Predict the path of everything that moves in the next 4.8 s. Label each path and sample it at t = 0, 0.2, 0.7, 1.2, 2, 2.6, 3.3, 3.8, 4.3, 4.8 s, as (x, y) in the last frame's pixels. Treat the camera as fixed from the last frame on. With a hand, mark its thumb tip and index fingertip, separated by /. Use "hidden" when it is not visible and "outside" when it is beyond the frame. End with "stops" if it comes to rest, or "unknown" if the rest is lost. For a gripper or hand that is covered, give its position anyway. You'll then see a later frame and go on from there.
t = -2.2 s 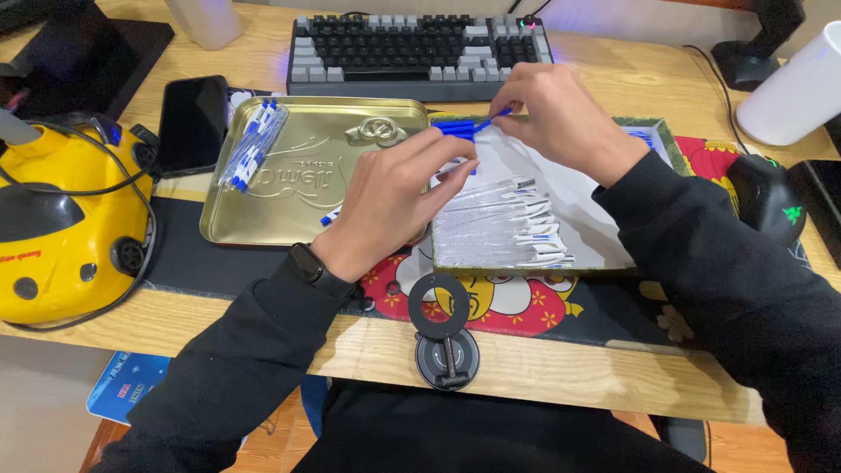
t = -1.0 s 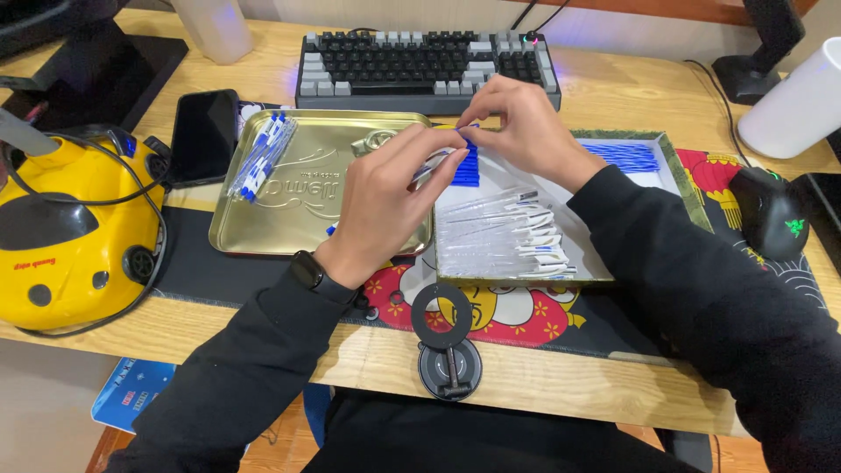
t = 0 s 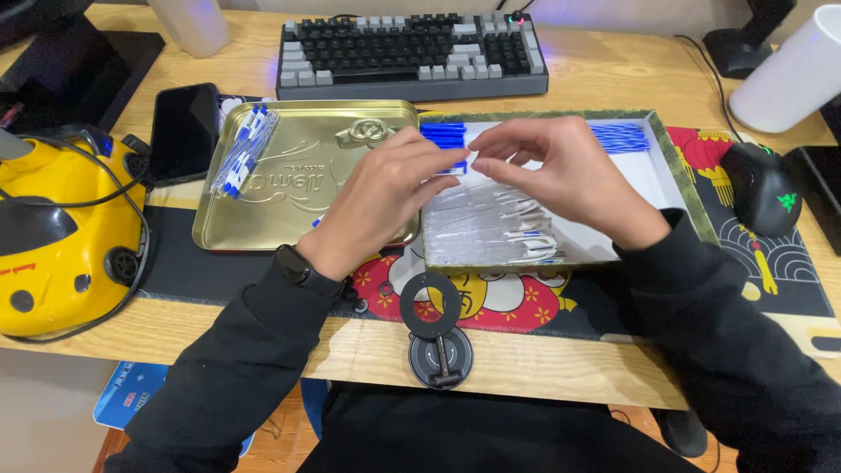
clear pen with white clip: (444, 169) (446, 173) (443, 176) (442, 164) hidden hidden hidden hidden (462, 181) (468, 193)
thin blue ink refill: hidden hidden hidden (487, 164) (605, 172) (601, 168) (597, 161) hidden hidden hidden
left hand: (454, 179)/(470, 160) (456, 183)/(465, 163) (460, 170)/(454, 188) (449, 167)/(472, 167) (435, 164)/(453, 159) (433, 160)/(455, 156) (434, 160)/(453, 156) (445, 170)/(466, 154) (475, 190)/(465, 179) (485, 183)/(471, 196)
right hand: (482, 169)/(466, 145) (477, 180)/(463, 155) (472, 189)/(457, 174) (526, 169)/(510, 160) (630, 175)/(634, 158) (594, 170)/(592, 170) (580, 168)/(581, 168) (581, 155)/(577, 156) (482, 206)/(473, 183) (487, 205)/(472, 189)

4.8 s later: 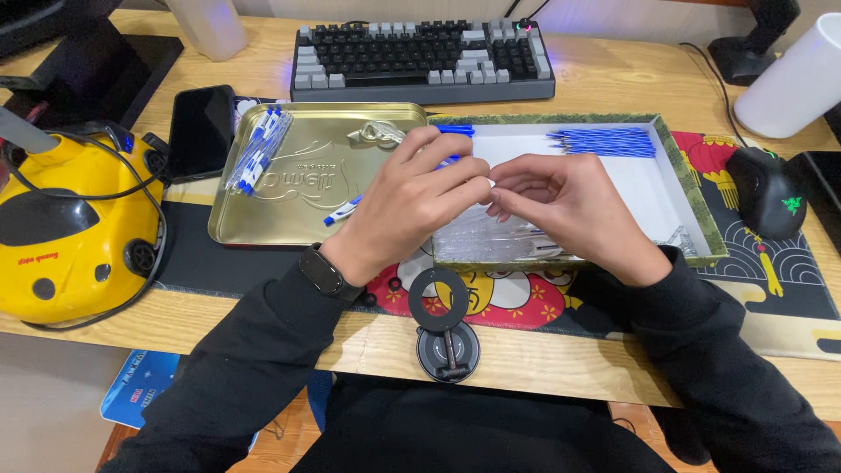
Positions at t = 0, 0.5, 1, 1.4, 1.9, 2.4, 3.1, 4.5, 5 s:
clear pen with white clip: (476, 188) (476, 162) (524, 210) (497, 217) hidden hidden hidden hidden hidden
left hand: (493, 177)/(479, 190) (488, 171)/(491, 144) (526, 222)/(520, 216) (514, 226)/(501, 230) (504, 220)/(498, 222) (495, 202)/(496, 209) (485, 204)/(482, 212) (483, 208)/(479, 216) (480, 209)/(476, 206)
right hand: (493, 200)/(480, 184) (613, 175)/(600, 179) (671, 245)/(646, 254) (628, 201)/(618, 190) (507, 194)/(491, 191) (504, 199)/(482, 200) (507, 186)/(487, 198) (510, 183)/(490, 185) (501, 185)/(486, 180)

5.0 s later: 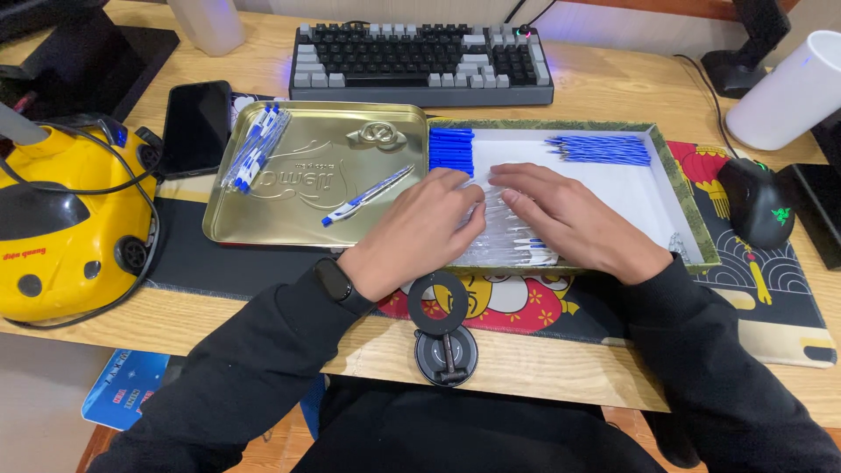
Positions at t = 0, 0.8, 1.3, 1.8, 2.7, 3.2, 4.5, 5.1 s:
clear pen with white clip: (368, 194) hidden hidden (382, 189) (525, 165) (490, 162) (502, 168) (504, 163)
left hand: (483, 212)/(478, 209) (422, 151)/(415, 159) (405, 173)/(381, 192) (377, 199)/(390, 184) (517, 176)/(521, 181) (507, 160)/(521, 152) (508, 178)/(521, 158) (500, 176)/(520, 152)
right hand: (506, 189)/(488, 184) (496, 203)/(480, 190) (503, 191)/(483, 188) (511, 185)/(485, 187) (536, 189)/(524, 222) (554, 160)/(548, 132) (533, 166)/(524, 152) (508, 205)/(486, 207)

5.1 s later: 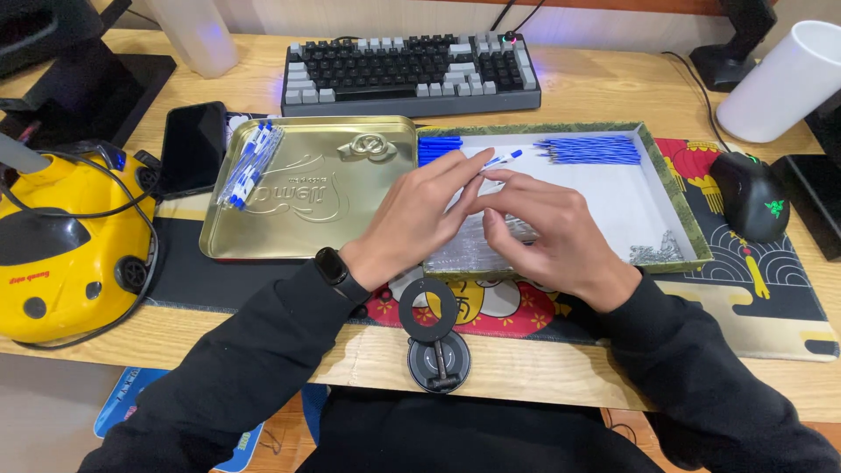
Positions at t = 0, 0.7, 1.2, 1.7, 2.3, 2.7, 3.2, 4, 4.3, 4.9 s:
clear pen with white clip: (484, 168) (471, 167) (477, 160) (480, 162) (498, 169) (490, 186) (479, 179) (474, 180) stops
short blue pen plunger: hidden hidden hidden hidden hidden hidden (520, 167) (538, 157) (580, 180) (585, 193)
left hand: (480, 180)/(498, 157) (474, 175)/(487, 160) (474, 170)/(492, 150) (471, 184)/(489, 157) (487, 173)/(517, 153) (497, 192)/(518, 165) (489, 181)/(521, 157) (479, 182)/(494, 169) stops
right hand: (486, 209)/(465, 212) (490, 208)/(481, 222) (475, 218)/(485, 241) (468, 230)/(496, 255) (554, 137)/(534, 198) (515, 160)/(523, 219) (536, 143)/(535, 198) (561, 147)/(544, 153) (585, 181)/(584, 185) (597, 193)/(591, 193)

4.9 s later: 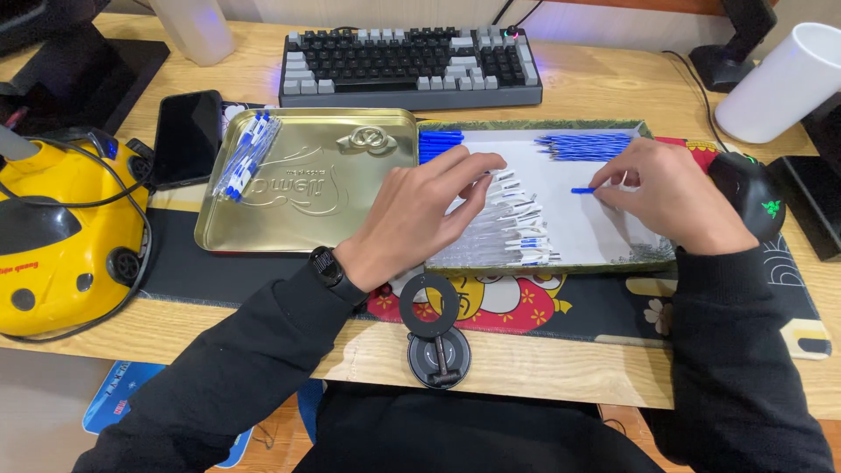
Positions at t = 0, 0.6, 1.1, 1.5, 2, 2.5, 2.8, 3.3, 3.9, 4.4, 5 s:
clear pen with white clip: (478, 180) (433, 131) (407, 115) (409, 121) (410, 122) (410, 127) (412, 129) (453, 170) (451, 173) (456, 174) (448, 159)
short blue pen plunger: (587, 191) (537, 149) (448, 133) hidden hidden hidden hidden hidden hidden hidden hidden
left hand: (483, 180)/(500, 167) (446, 128)/(460, 107) (419, 107)/(432, 84) (419, 117)/(435, 97) (422, 119)/(434, 98) (423, 122)/(435, 104) (424, 126)/(436, 109) (467, 175)/(473, 158) (462, 176)/(468, 161) (457, 161)/(458, 171) (450, 160)/(482, 154)
right hand: (599, 192)/(593, 191) (548, 160)/(549, 150) (432, 139)/(438, 127) (420, 136)/(422, 127) (430, 137)/(442, 119) (434, 139)/(440, 119) (435, 138)/(440, 124) (469, 126)/(475, 90) (459, 130)/(463, 100) (473, 185)/(457, 163) (512, 166)/(494, 159)

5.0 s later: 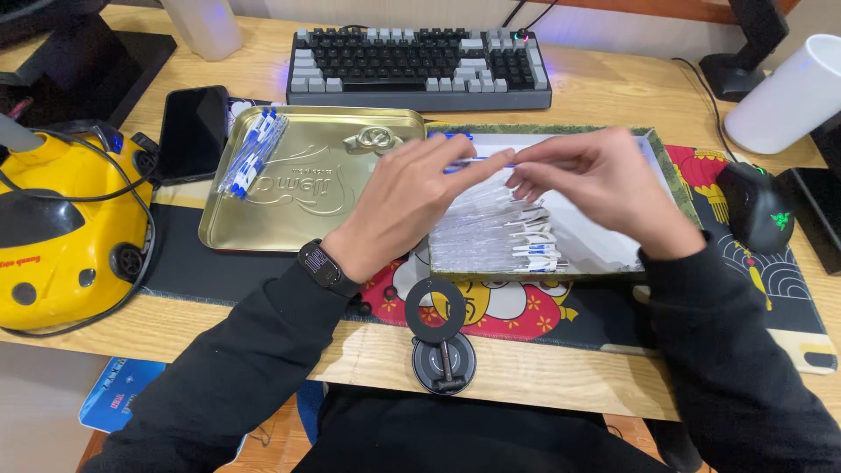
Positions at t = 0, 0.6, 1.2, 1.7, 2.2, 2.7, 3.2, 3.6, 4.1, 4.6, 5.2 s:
clear pen with white clip: (463, 163) hidden hidden hidden hidden hidden (496, 194) (489, 195) (507, 192) (530, 213) hidden
thin blue ink refill: (481, 163) (587, 164) (616, 192) (600, 177) hidden hidden hidden hidden hidden hidden hidden
left hand: (464, 164)/(497, 159) (460, 168)/(497, 166) (462, 167)/(496, 160) (463, 170)/(493, 159) (459, 171)/(491, 159) (468, 176)/(496, 165) (492, 200)/(500, 184) (494, 182)/(497, 188) (511, 198)/(521, 168) (528, 226)/(531, 212) (530, 243)/(504, 237)
right hand: (526, 172)/(508, 164) (644, 149)/(627, 160) (658, 179)/(662, 180) (609, 191)/(605, 188) (614, 181)/(607, 180) (592, 168)/(587, 168) (521, 206)/(508, 199) (513, 207)/(501, 201) (612, 189)/(595, 187) (681, 256)/(657, 257) (539, 205)/(523, 184)

